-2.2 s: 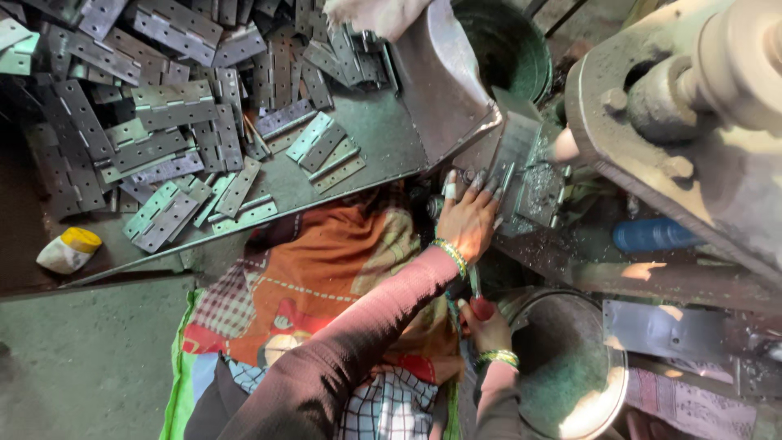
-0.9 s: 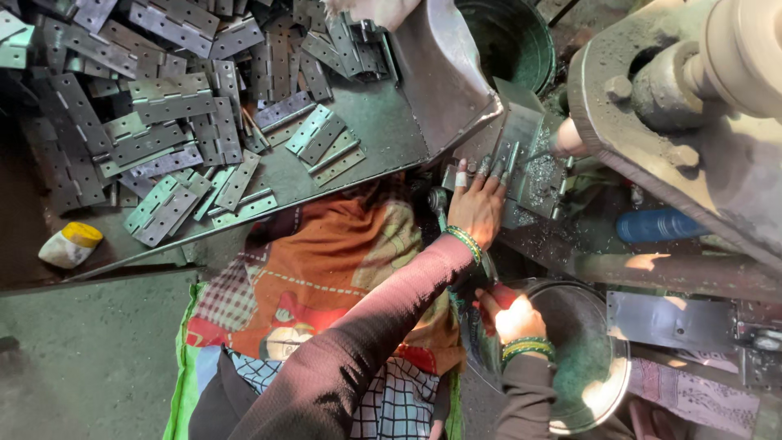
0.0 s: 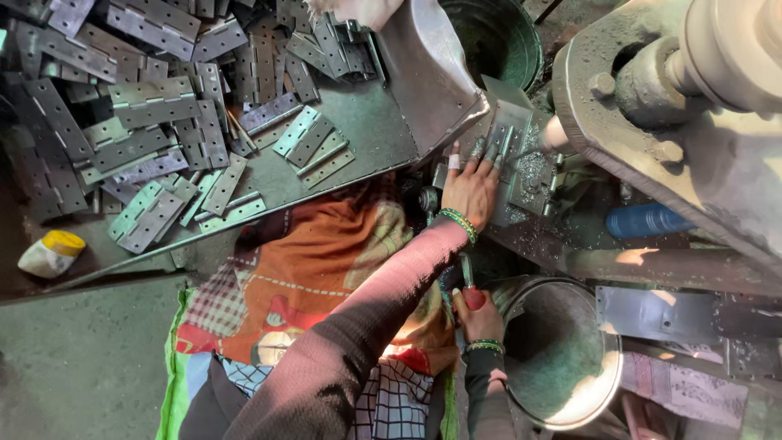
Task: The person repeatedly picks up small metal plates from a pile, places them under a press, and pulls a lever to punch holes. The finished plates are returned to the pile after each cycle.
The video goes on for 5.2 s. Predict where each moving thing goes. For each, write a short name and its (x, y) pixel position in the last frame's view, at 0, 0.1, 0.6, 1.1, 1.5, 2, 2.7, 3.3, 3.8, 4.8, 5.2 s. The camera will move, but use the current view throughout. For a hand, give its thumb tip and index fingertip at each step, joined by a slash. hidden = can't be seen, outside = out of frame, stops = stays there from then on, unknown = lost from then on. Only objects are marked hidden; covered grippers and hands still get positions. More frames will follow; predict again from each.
metal lever with red knob: (469, 281) (470, 281) (470, 281) (467, 280) (477, 276) (470, 266) (476, 268) (475, 266) (474, 268) (471, 277) (488, 276)
perforated steel hinge plate: (502, 149) (503, 150) (506, 138) (505, 137) (508, 118) hidden hidden hidden hidden hidden hidden
perforated steel hinge plate: (303, 136) (303, 136) (303, 136) (303, 136) (303, 136) (303, 136) (303, 136) (291, 160) (246, 183) (493, 200) (496, 182)
perforated steel hinge plate: (272, 119) (272, 119) (272, 119) (272, 119) (272, 119) (272, 119) (279, 115) (269, 125) (280, 137) stops
left hand: (485, 179)/(494, 159) (484, 182)/(493, 159) (490, 179)/(496, 161) (490, 183)/(494, 163) (495, 176)/(499, 145) (350, 172)/(354, 140) (317, 147)/(306, 123) (309, 154)/(319, 136) (270, 168)/(267, 151) (484, 231)/(484, 189) (491, 218)/(486, 178)
right hand: (456, 290)/(473, 292) (454, 293)/(469, 297) (455, 290)/(474, 292) (454, 289)/(472, 290) (463, 292)/(477, 301) (458, 288)/(476, 291) (462, 289)/(478, 291) (463, 290)/(478, 293) (461, 290)/(476, 292) (455, 291)/(468, 294) (478, 295)/(501, 300)

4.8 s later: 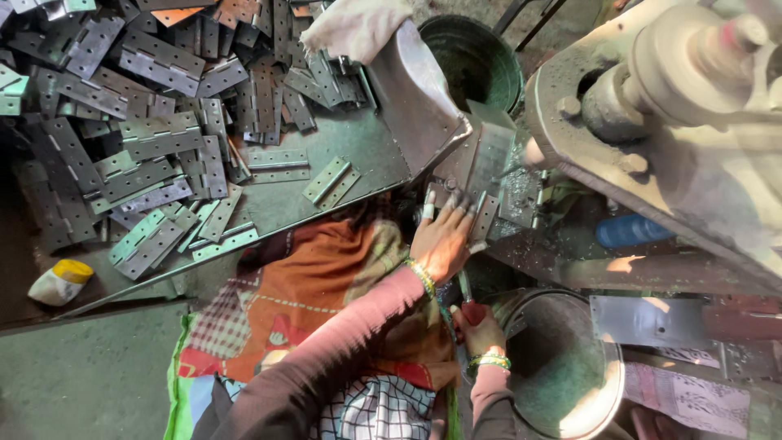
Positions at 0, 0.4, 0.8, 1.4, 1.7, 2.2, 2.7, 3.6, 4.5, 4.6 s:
metal lever with red knob: (467, 293) (483, 292) (481, 293) (476, 292) (475, 289) (473, 286) (474, 286) (482, 291) (466, 297) (474, 294)
perforated steel hinge plate: (480, 218) (483, 201) (482, 203) (480, 218) (474, 219) (488, 210) (447, 199) (483, 192) stops
left hand: (477, 247)/(474, 208) (483, 235)/(476, 197) (483, 237)/(478, 192) (474, 244)/(466, 209) (454, 237)/(434, 237) (446, 238)/(445, 230) (425, 222)/(423, 225) (479, 216)/(479, 187) (475, 221)/(478, 196) (477, 223)/(478, 195)
right hand: (452, 308)/(465, 311) (475, 311)/(498, 315) (470, 311)/(485, 318) (465, 307)/(483, 309) (464, 305)/(482, 308) (462, 305)/(475, 314) (462, 305)/(474, 313) (476, 318)/(476, 304) (453, 310)/(465, 314) (460, 310)/(467, 317)

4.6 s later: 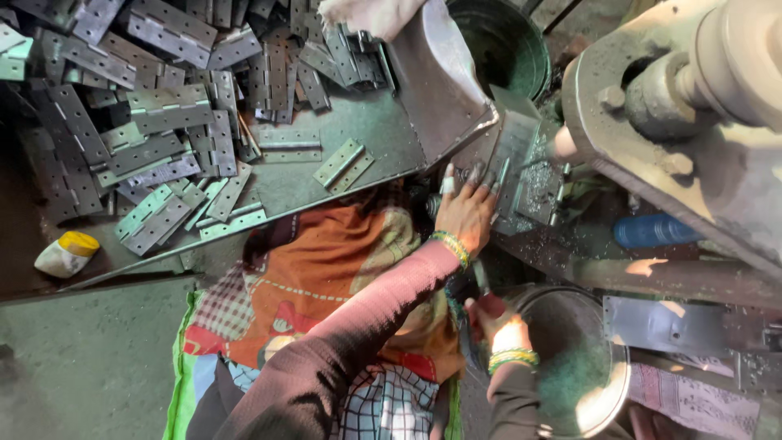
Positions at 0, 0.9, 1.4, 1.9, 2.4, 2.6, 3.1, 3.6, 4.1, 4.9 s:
perforated steel hinge plate: (500, 186) (509, 161) (513, 150) (507, 162) (500, 211) (505, 177) (498, 190) (500, 186) (505, 171) (505, 173)
left hand: (492, 214)/(495, 186) (490, 185)/(499, 164) (500, 175)/(506, 155) (512, 208)/(500, 162) (493, 212)/(504, 196) (509, 207)/(510, 185) (495, 219)/(489, 189) (492, 216)/(494, 191) (492, 195)/(497, 175) (491, 206)/(498, 184)
right hand: (468, 302)/(475, 310) (464, 301)/(484, 304) (468, 305)/(475, 314) (477, 300)/(491, 308) (472, 292)/(491, 293) (477, 298)/(493, 300) (481, 299)/(507, 307) (467, 299)/(472, 306) (466, 300)/(483, 308) (487, 298)/(511, 305)

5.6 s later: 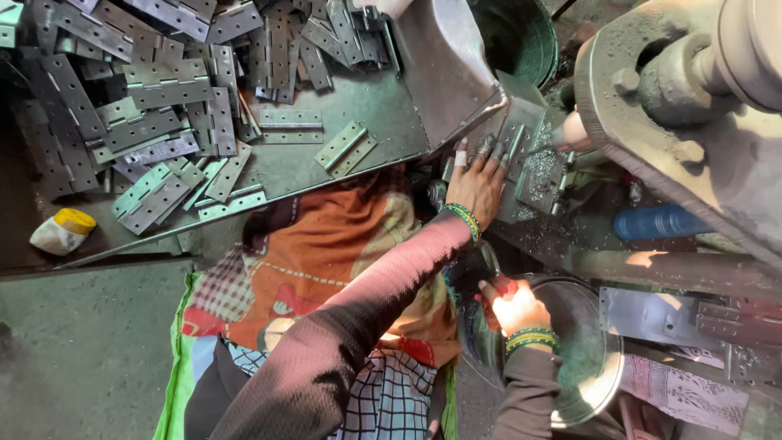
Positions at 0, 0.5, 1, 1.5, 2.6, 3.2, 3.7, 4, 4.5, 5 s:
metal lever with red knob: (494, 269) (494, 271) (480, 271) (485, 262) (480, 267) (489, 271) (479, 278) (486, 277) (495, 274) (493, 274)
perforated steel hinge plate: (512, 150) (513, 140) (517, 130) hidden hidden hidden hidden hidden hidden hidden
perforated steel hinge plate: (346, 149) (346, 149) (346, 149) (346, 149) (461, 163) (496, 183) (503, 175) (509, 163) (510, 160) (513, 152)
left hand: (497, 185)/(503, 158) (496, 178)/(503, 154) (495, 181)/(502, 168) (456, 191)/(462, 175) (457, 179)/(444, 155) (497, 212)/(497, 170) (493, 201)/(498, 181) (501, 190)/(506, 169) (502, 189)/(508, 162) (495, 181)/(504, 158)
right hand: (482, 289)/(504, 297) (481, 287)/(492, 298) (465, 287)/(470, 298) (471, 282)/(490, 290) (465, 286)/(481, 290) (476, 287)/(494, 297) (465, 291)/(470, 302) (473, 291)/(499, 303) (480, 292)/(495, 301) (480, 292)/(481, 304)

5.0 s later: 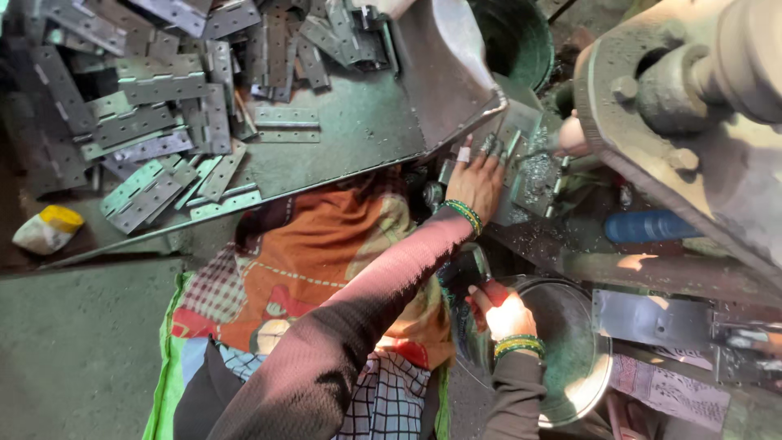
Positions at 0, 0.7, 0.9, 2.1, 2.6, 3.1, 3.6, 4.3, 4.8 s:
metal lever with red knob: (486, 275) (474, 278) (467, 279) (480, 269) (475, 268) (486, 269) (482, 273) (472, 280) (467, 281)
perforated steel hinge plate: (508, 154) (511, 137) (510, 138) (490, 211) (498, 186) (495, 179) (488, 199) (497, 178) (499, 181)
left hand: (490, 182)/(498, 160) (498, 166)/(506, 144) (497, 162)/(508, 137) (468, 225)/(486, 211) (500, 228)/(502, 204) (499, 222)/(489, 182) (503, 230)/(503, 191) (491, 209)/(494, 180) (491, 210)/(495, 181)
right hand: (473, 293)/(474, 305) (461, 292)/(470, 300) (452, 291)/(463, 295) (465, 284)/(478, 301) (461, 284)/(469, 287) (476, 283)/(499, 288) (471, 287)/(491, 289) (456, 290)/(472, 295) (457, 291)/(470, 298)

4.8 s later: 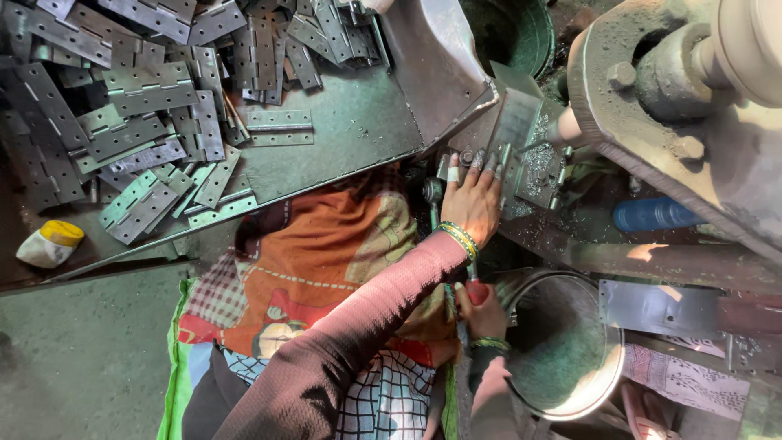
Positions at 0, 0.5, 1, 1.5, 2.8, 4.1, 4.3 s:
metal lever with red knob: (473, 275) (486, 269) (491, 268) (486, 270) (479, 255) (477, 259) (474, 259)
perforated steel hinge plate: (501, 172) (503, 157) (507, 146) (510, 138) hidden hidden hidden
perforated steel hinge plate: (280, 127) (280, 127) (280, 127) (280, 127) (275, 120) (300, 155) (291, 164)
left hand: (494, 202)/(496, 172) (492, 189)/(494, 166) (490, 178)/(498, 158) (492, 179)/(496, 159) (300, 143)/(286, 113) (306, 131)/(284, 120) (294, 144)/(270, 144)

